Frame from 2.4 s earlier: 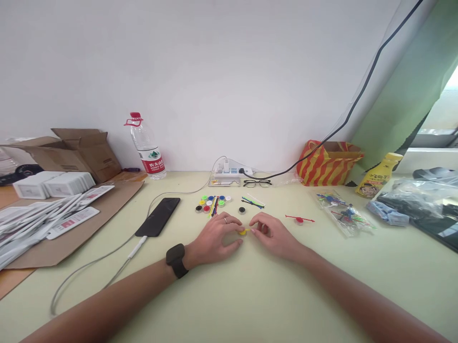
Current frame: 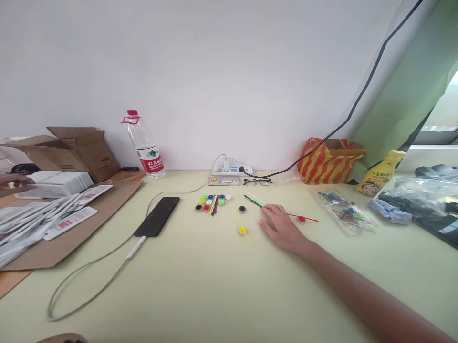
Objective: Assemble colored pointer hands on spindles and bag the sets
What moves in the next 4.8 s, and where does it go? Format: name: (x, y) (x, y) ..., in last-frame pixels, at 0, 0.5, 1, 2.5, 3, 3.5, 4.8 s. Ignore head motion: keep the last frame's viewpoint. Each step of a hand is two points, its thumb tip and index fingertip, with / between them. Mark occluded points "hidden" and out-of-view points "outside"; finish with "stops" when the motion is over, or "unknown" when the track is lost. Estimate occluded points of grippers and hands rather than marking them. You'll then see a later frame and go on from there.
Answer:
black round spindle base: (242, 209) (242, 209) (242, 209) (242, 209) (242, 209) (242, 209) (245, 220)
black pointer hand: (253, 201) hidden hidden hidden hidden hidden (272, 198)
right hand: (262, 223)/(259, 214) (262, 222)/(260, 217) (263, 222)/(259, 216) (263, 227)/(260, 222) (261, 227)/(257, 215) (262, 223)/(257, 214) (282, 202)/(276, 198)

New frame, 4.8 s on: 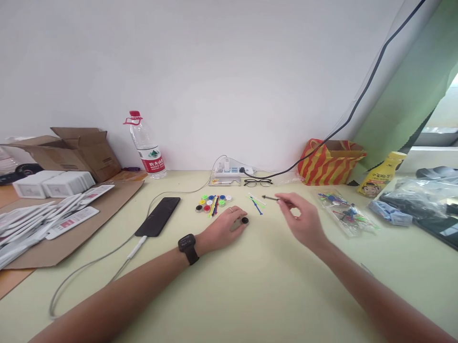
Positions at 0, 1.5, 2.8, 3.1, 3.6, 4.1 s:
black pointer hand: (271, 198) (252, 213) (252, 222) stops
right hand: (281, 203)/(275, 199) (261, 219)/(259, 218) (265, 217)/(264, 213) (265, 225)/(262, 209) (260, 224)/(263, 226) (258, 226)/(263, 230)

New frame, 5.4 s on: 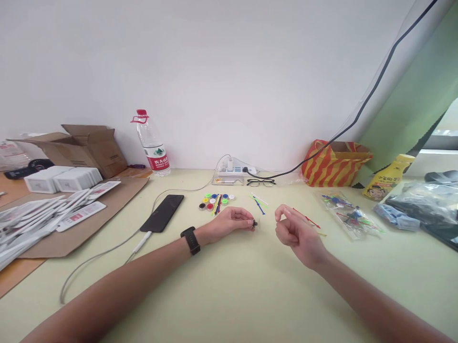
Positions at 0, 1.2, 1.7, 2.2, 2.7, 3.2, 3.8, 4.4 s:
black pointer hand: (256, 224) (255, 220) (256, 221) (257, 222) (255, 220) (256, 222) (264, 231) hidden
left hand: (254, 225)/(254, 222) (253, 217)/(256, 216) (253, 220)/(254, 219) (254, 222)/(254, 221) (253, 219)/(253, 218) (254, 221)/(254, 220) (258, 231)/(260, 227) (243, 218)/(237, 202)
right hand: (284, 210)/(280, 223) (265, 224)/(261, 217) (263, 227)/(261, 208) (279, 211)/(268, 219) (280, 208)/(273, 217) (263, 228)/(264, 228) (264, 232)/(260, 228) (285, 218)/(278, 211)

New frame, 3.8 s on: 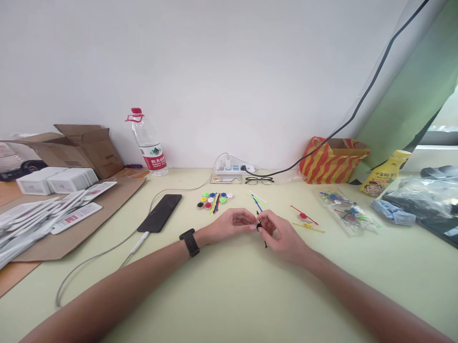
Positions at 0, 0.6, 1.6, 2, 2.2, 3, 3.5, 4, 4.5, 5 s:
black round spindle base: (259, 226) hidden (296, 219) stops
black pointer hand: (262, 230) hidden (297, 217) stops
blue round spindle base: (223, 194) hidden hidden hidden (239, 214) (242, 228) (243, 230) (241, 232) (243, 230) (244, 229)
blue pointer hand: (256, 202) (256, 202) (252, 213) (263, 228) (263, 229) (245, 220) (244, 229) stops
left hand: (256, 229)/(258, 225) (241, 216)/(235, 201) (241, 214)/(235, 196) (238, 213)/(237, 200) (240, 216)/(247, 209) (251, 242)/(247, 228) (250, 236)/(253, 229) (246, 237)/(250, 233) (243, 233)/(244, 226) (243, 231)/(243, 226)
right hand: (262, 230)/(258, 227) (283, 216)/(276, 209) (263, 234)/(251, 222) (265, 230)/(255, 232) (267, 229)/(258, 231) (251, 223)/(250, 225) (251, 230)/(248, 230) (251, 234)/(245, 231) (260, 220)/(258, 213) (263, 223)/(257, 213)

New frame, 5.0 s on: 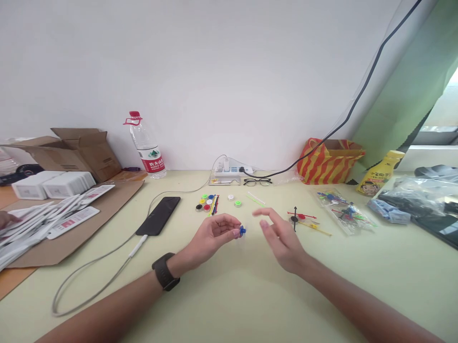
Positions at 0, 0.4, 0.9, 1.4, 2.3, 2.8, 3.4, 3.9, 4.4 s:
right hand: (261, 224)/(255, 214) (251, 233)/(253, 231) (253, 232)/(252, 231) (260, 222)/(260, 224) (262, 218)/(257, 213) (249, 230)/(252, 225) (259, 223)/(257, 210) (248, 232)/(254, 225) (258, 223)/(257, 205)

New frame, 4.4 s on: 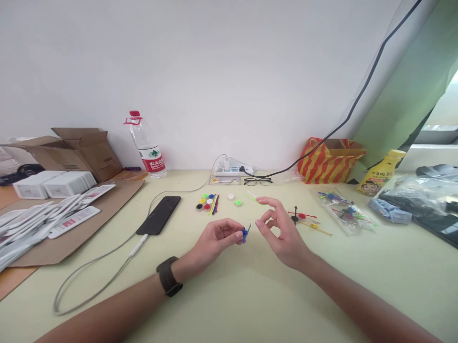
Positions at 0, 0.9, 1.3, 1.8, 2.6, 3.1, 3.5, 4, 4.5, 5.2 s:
blue round spindle base: (244, 232) (244, 232) (251, 232) (267, 226) (287, 218) (287, 218) (287, 218) (287, 218) hidden hidden
blue pointer hand: hidden hidden (256, 234) (279, 215) (290, 220) stops
green round spindle base: (238, 203) (238, 203) (238, 203) (238, 203) (238, 203) (238, 203) (238, 203) (238, 203) (230, 216) (269, 249)
green pointer hand: (253, 198) (253, 198) (253, 198) (253, 198) (252, 208) (256, 211) (254, 214) (251, 219) (248, 226) (255, 213)
left hand: (244, 235)/(245, 234) (245, 237)/(246, 235) (248, 243)/(249, 228) (242, 248)/(249, 236) (242, 249)/(250, 237) (243, 249)/(251, 238) (243, 249)/(251, 237) (243, 249)/(253, 237) (240, 241)/(237, 213) (241, 245)/(244, 238)
right hand: (259, 222)/(257, 205) (247, 237)/(251, 230) (253, 231)/(249, 219) (291, 217)/(282, 213) (259, 225)/(256, 217) (257, 224)/(254, 213) (254, 228)/(250, 213) (254, 226)/(249, 212) (258, 216)/(268, 233) (259, 214)/(261, 222)

